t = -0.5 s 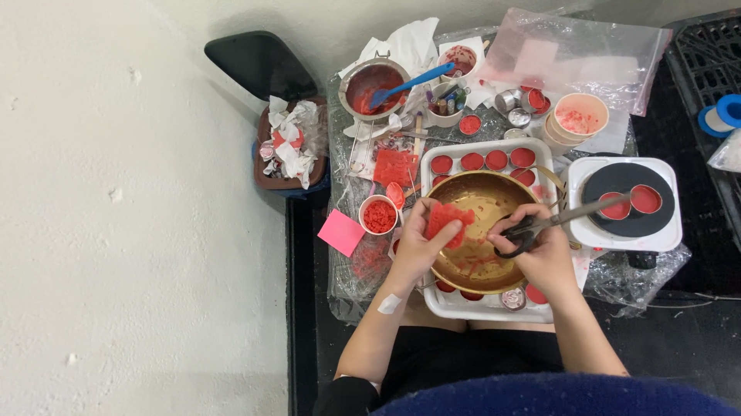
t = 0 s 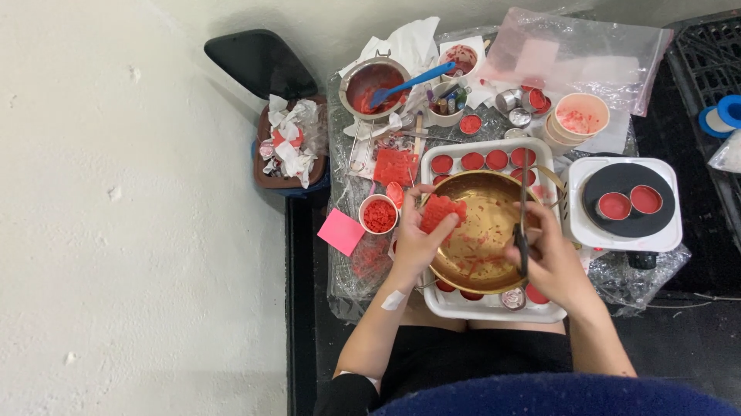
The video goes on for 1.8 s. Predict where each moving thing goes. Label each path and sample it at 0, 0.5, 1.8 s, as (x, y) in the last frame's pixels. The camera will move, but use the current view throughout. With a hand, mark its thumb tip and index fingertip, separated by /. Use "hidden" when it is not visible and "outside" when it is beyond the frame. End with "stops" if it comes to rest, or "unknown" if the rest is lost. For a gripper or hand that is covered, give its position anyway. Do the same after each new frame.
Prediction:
black-handled scissors: (523, 224) (501, 266) (500, 267)
left hand: (455, 217)/(433, 189) (457, 215)/(439, 189) (458, 216)/(459, 200)
right hand: (502, 245)/(516, 211) (501, 299)/(490, 275) (500, 304)/(488, 286)

